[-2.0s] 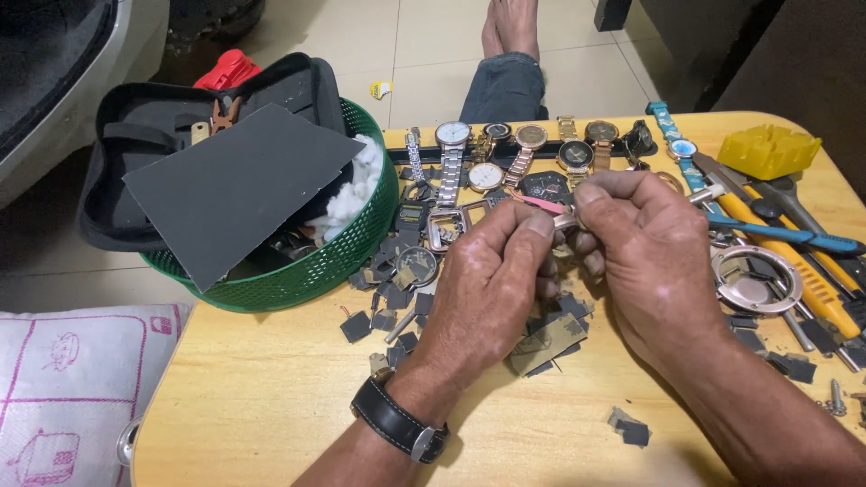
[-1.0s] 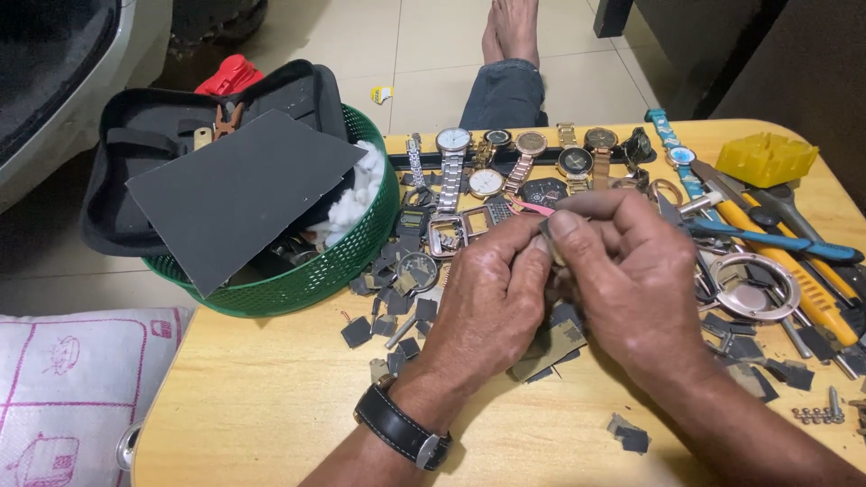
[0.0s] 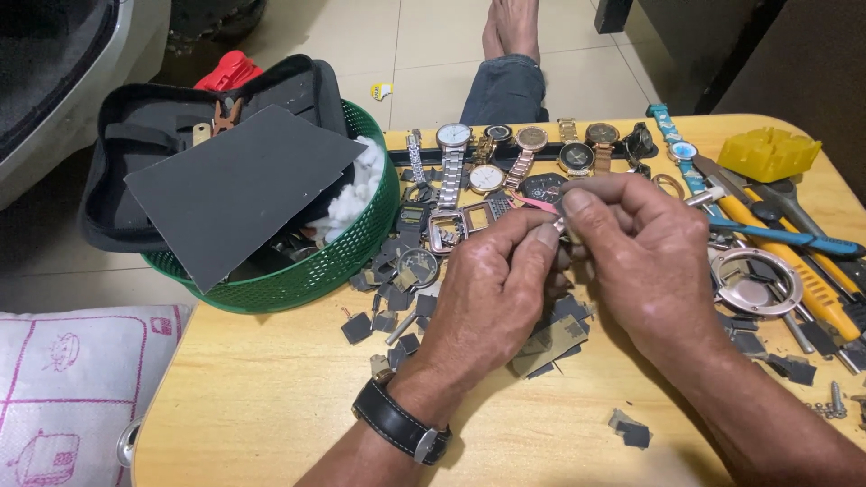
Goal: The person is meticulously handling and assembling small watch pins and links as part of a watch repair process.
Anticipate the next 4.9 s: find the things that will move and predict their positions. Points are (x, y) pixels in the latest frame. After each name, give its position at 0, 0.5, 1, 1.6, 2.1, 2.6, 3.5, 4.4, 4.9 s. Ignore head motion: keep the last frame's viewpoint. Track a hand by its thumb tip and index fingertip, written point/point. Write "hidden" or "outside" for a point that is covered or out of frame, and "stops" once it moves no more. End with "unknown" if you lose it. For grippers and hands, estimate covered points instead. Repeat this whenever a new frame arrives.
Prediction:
round metal watch case: (560, 227) (562, 228) (567, 240) (566, 234) (563, 230) (557, 229) (554, 220) (539, 221) (535, 228)
left hand: (551, 238)/(571, 236) (547, 237)/(572, 229) (554, 249)/(572, 239) (554, 250)/(573, 244) (543, 242)/(571, 232) (540, 238)/(566, 223) (536, 221)/(560, 241) (510, 206)/(539, 221) (507, 201)/(525, 213)
right hand: (575, 210)/(568, 195) (584, 205)/(582, 189) (582, 208)/(584, 195) (584, 204)/(591, 194) (585, 203)/(590, 189) (575, 214)/(579, 194) (578, 209)/(563, 216) (574, 212)/(557, 218) (569, 221)/(557, 227)

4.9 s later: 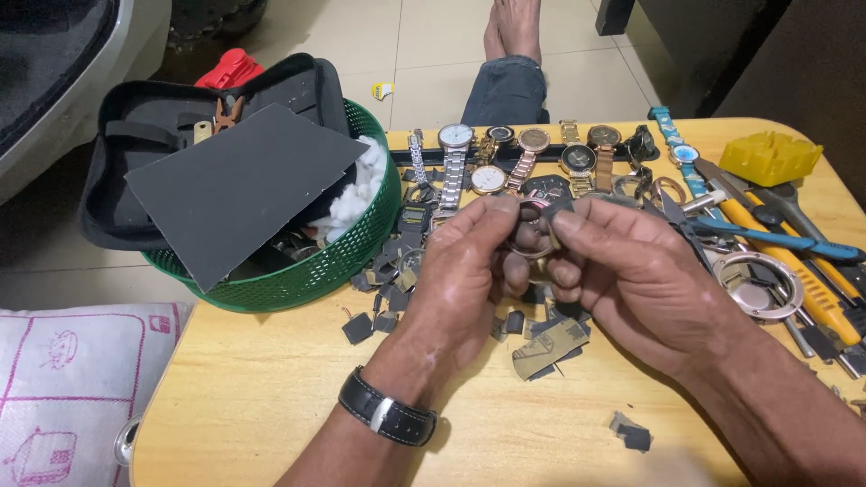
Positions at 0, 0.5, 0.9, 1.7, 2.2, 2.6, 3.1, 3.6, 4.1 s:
round metal watch case: (534, 230) (538, 221) (551, 230) (561, 241) (560, 245) (539, 233) (548, 237) (534, 229) (543, 216)
small folded sandpaper piece: (558, 216) (564, 230) (574, 219) (568, 204) (559, 218) (556, 230) (569, 220) (558, 227) (561, 236)
left hand: (507, 203)/(525, 215) (520, 208)/(534, 214) (536, 225)/(540, 205) (541, 229)/(540, 218) (543, 232)/(549, 212) (524, 225)/(531, 208) (540, 233)/(546, 217) (528, 220)/(524, 229) (523, 211)/(526, 226)
right hand: (569, 223)/(557, 229) (573, 216)/(543, 209) (586, 198)/(562, 227) (589, 202)/(578, 223) (578, 212)/(559, 246) (570, 230)/(545, 231) (578, 200)/(558, 222) (569, 219)/(561, 233) (573, 225)/(537, 201)

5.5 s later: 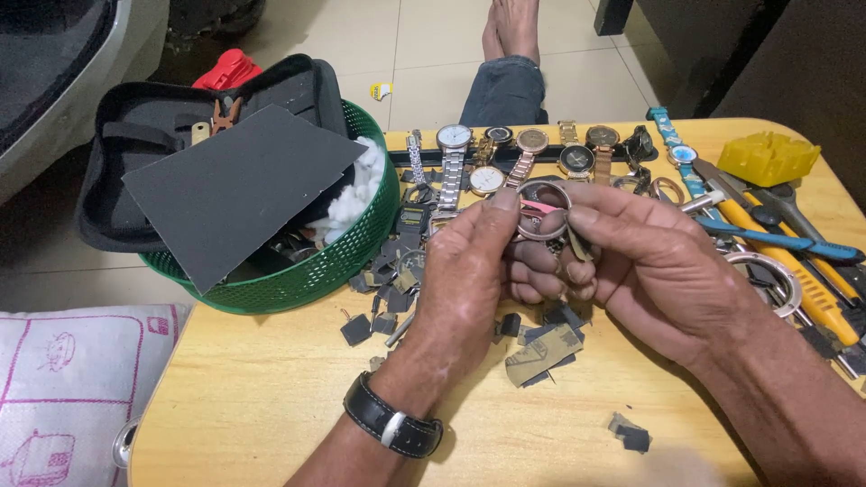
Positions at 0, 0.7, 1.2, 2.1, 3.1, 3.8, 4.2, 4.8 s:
round metal watch case: (541, 212) (548, 203) (565, 215) (552, 213) (563, 219) (557, 216) stops
small folded sandpaper piece: (576, 241) (579, 232) (600, 203) (580, 234) (583, 214) (575, 218) (566, 228) (549, 240)
left hand: (506, 197)/(542, 222) (519, 202)/(547, 213) (527, 201)/(569, 226) (527, 211)/(554, 223) (533, 217)/(551, 240) (551, 235)/(525, 175) (546, 226)/(534, 187) (529, 229)/(526, 190)
right hand: (585, 212)/(543, 190) (586, 201)/(553, 197) (611, 169)/(583, 210) (585, 200)/(581, 223) (600, 200)/(577, 170) (596, 192)/(588, 206) (581, 214)/(556, 186) (562, 229)/(558, 182)

